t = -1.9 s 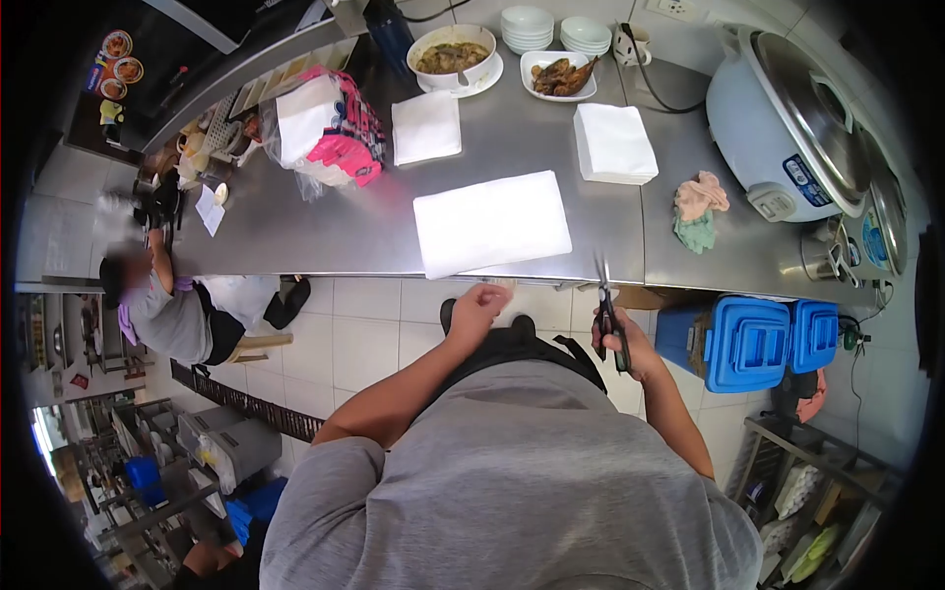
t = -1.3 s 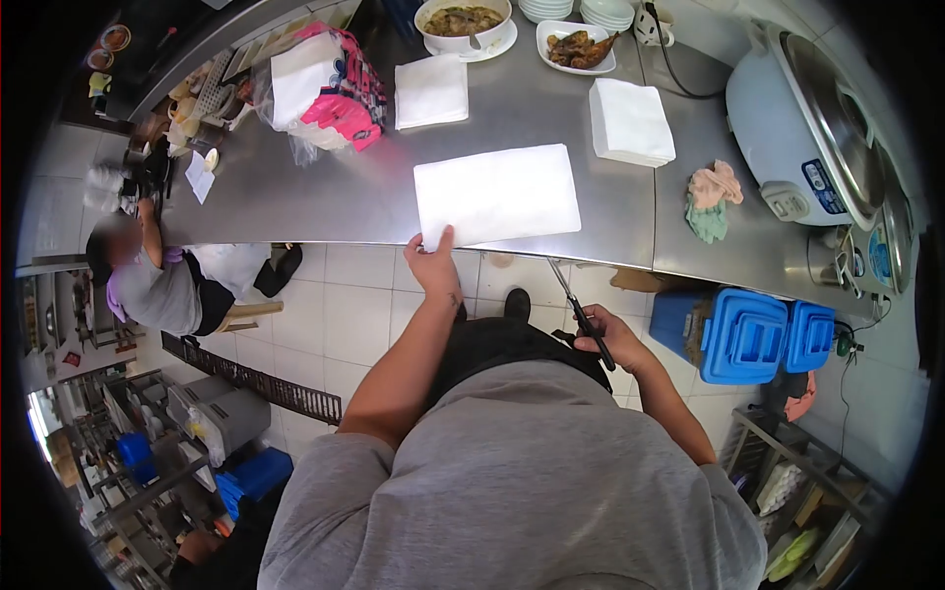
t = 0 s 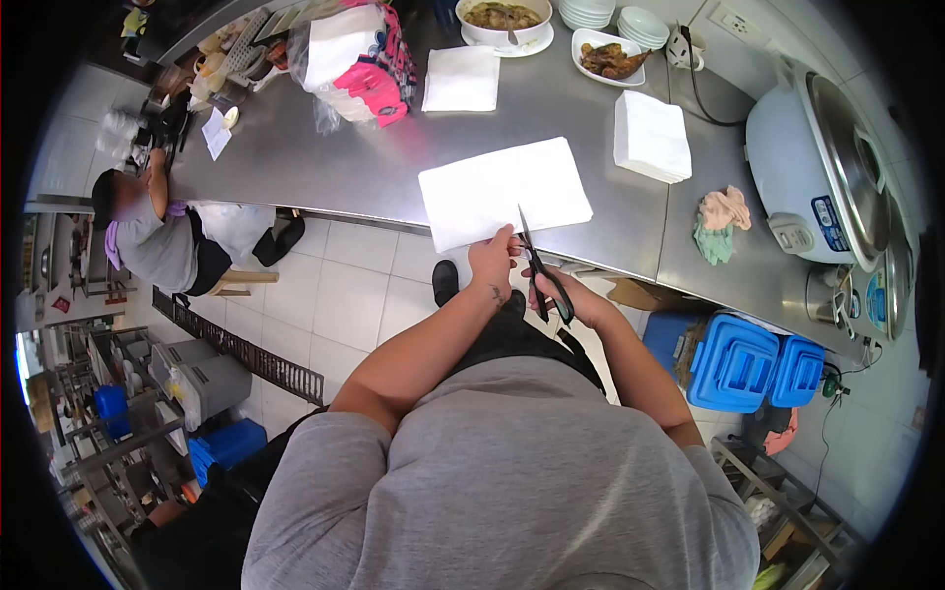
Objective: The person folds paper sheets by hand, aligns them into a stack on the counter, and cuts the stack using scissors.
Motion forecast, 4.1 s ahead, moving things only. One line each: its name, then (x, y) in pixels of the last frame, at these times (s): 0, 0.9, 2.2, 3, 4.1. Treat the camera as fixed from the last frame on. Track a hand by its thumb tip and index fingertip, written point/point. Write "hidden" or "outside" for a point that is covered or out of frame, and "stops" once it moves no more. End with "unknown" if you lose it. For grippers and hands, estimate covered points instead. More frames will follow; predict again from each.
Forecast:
black-handled scissors: (536, 265) (524, 259) (565, 271) (590, 283) (559, 321)
stack of wide white paper sheets: (505, 192) (503, 190) (503, 204) (508, 186) (450, 161)
left hand: (512, 226)/(513, 237) (510, 226)/(513, 237) (501, 152)/(480, 106) (495, 172)/(552, 117) (367, 139)/(432, 56)
right hand: (533, 276)/(525, 278) (519, 272)/(520, 284) (568, 311)/(556, 294) (578, 351)/(571, 297) (598, 441)/(539, 362)

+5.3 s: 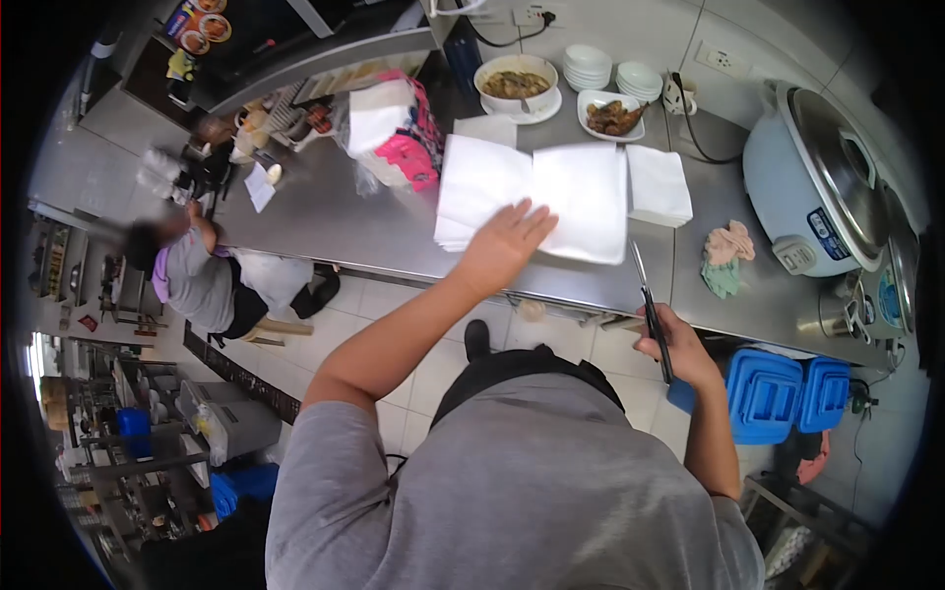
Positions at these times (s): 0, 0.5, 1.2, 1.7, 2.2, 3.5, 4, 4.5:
black-handled scissors: (651, 311) (602, 280) (552, 349) (540, 333) (536, 319) (536, 307) (554, 305) (555, 290)
stack of wide white paper sheets: (532, 198) (532, 242) (525, 249) (523, 236) (520, 244) (512, 233) (485, 233) (469, 190)
left hand: (522, 240)/(552, 218) (534, 262)/(529, 230) (512, 298)/(522, 271) (508, 270)/(515, 262) (511, 283)/(519, 277) (515, 240)/(507, 210) (491, 210)/(525, 173) (454, 185)/(506, 149)
right hand: (635, 347)/(641, 318) (582, 317)/(590, 289) (533, 364)/(541, 356) (527, 340)/(524, 343) (518, 327)/(522, 331) (518, 314)/(522, 317) (541, 322)/(535, 317) (526, 339)/(535, 303)

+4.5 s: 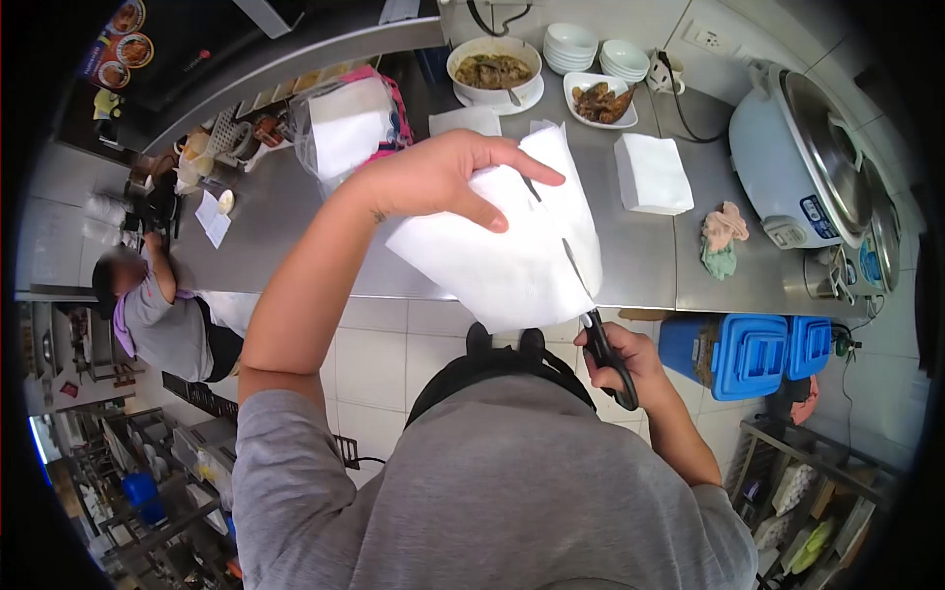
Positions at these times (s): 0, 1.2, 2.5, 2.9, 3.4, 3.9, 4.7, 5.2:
black-handled scissors: (594, 320) (609, 340) (626, 255) (639, 239) stops
stack of wide white paper sheets: (514, 239) (526, 266) (540, 284) (544, 310) (574, 334) (556, 298) (583, 201) (559, 213)
left hand: (496, 234)/(553, 184) (509, 265)/(586, 187) (504, 289)/(563, 233) (516, 317)/(580, 262) (552, 349)/(605, 282) (522, 293)/(569, 256) (497, 197)/(556, 115) (523, 193)/(537, 187)
right hand: (584, 387)/(579, 341) (583, 396)/(575, 321) (630, 282)/(645, 257) (654, 258)/(658, 245) (665, 230)/(635, 209) (669, 218)/(598, 223) (653, 230)/(669, 200) (575, 247)/(558, 221)

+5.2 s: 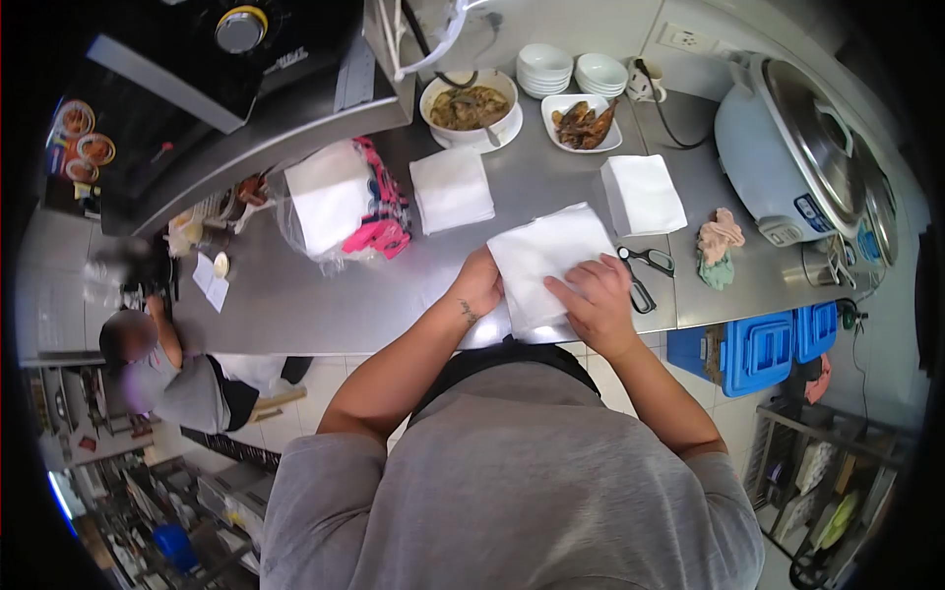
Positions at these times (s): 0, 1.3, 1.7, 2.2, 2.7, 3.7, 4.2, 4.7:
stack of wide white paper sheets: (551, 265) (540, 258) (559, 256) (544, 268) (549, 251) (550, 287) (496, 245) (489, 250)
left hand: (513, 245)/(527, 234) (516, 265)/(511, 234) (533, 251)/(528, 231) (524, 246)/(516, 234) (454, 230)/(458, 230) (520, 303)/(489, 247) (471, 269)/(443, 236) (466, 262)/(437, 236)
right hand: (570, 303)/(551, 281) (567, 253)/(573, 221) (576, 230)/(573, 207) (561, 248)/(549, 245) (582, 285)/(566, 268) (565, 285)/(557, 264) (509, 241)/(523, 215) (499, 266)/(529, 229)

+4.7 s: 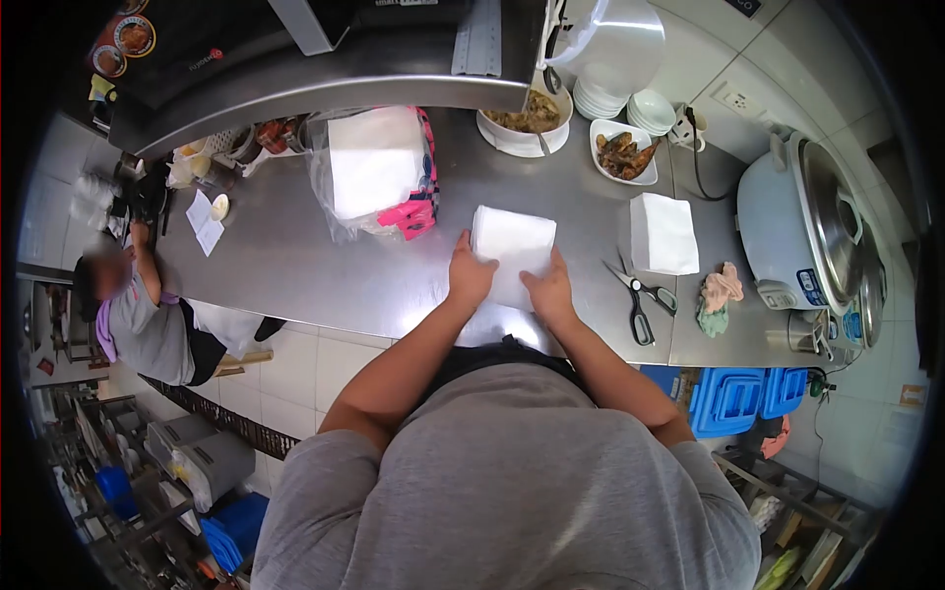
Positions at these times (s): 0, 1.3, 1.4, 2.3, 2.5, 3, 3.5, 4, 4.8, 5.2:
black-handled scissors: (636, 289) (636, 289) (636, 289) (636, 289) (636, 289) (636, 289) (636, 289) (636, 289) (630, 308) (617, 348)
stack of wide white paper sheets: (512, 254) (547, 262) (547, 262) (551, 274) (551, 278) (554, 267) (550, 276) stops
left hand: (487, 261)/(463, 228) (575, 293)/(575, 247) (572, 285)/(568, 237) (532, 294)/(530, 250) (535, 300)/(533, 250) (537, 293)/(541, 262) (527, 282)/(504, 264) (573, 245)/(578, 226) (584, 315)/(583, 264) (580, 311)/(581, 267)
right hand: (521, 272)/(555, 243) (655, 320)/(673, 308) (638, 311)/(656, 298) (575, 295)/(586, 252) (573, 295)/(589, 251) (578, 289)/(593, 255) (583, 316)/(595, 295) (593, 317)/(602, 319) (644, 349)/(655, 326) (624, 385)/(644, 356)

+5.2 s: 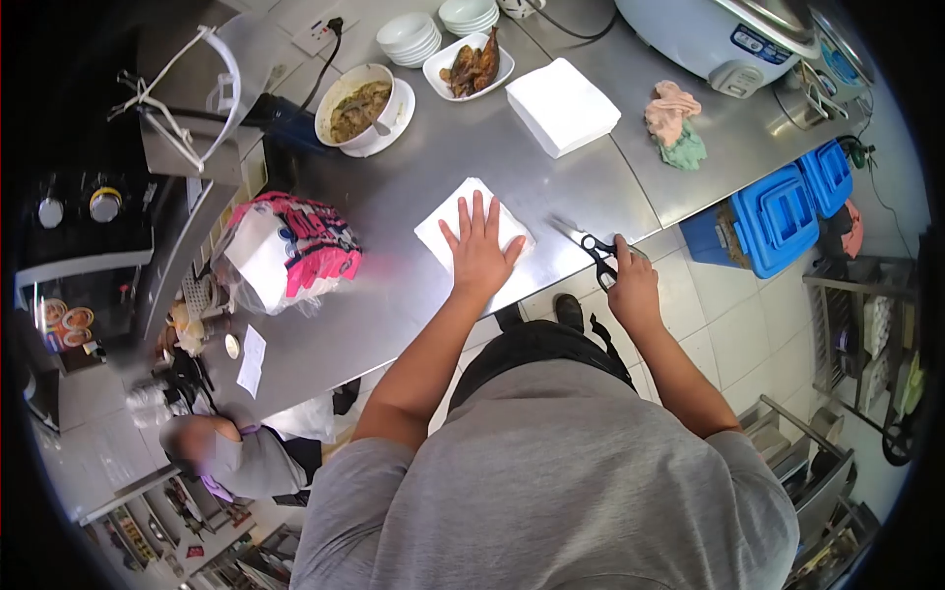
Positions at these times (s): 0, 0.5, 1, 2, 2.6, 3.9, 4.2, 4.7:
black-handled scissors: (592, 246) (573, 285) (568, 283) (562, 286) (558, 286) (544, 263) stops
left hand: (520, 239)/(491, 200) (439, 274)/(441, 265) (518, 232)/(489, 198) (530, 259)/(486, 202) unknown
right hand: (621, 281)/(621, 238) (559, 305)/(574, 282) (553, 323)/(582, 283) (553, 319)/(574, 292) (546, 312)/(563, 291) (534, 297)/(557, 276) (535, 297)/(559, 280) (533, 295)/(562, 272)

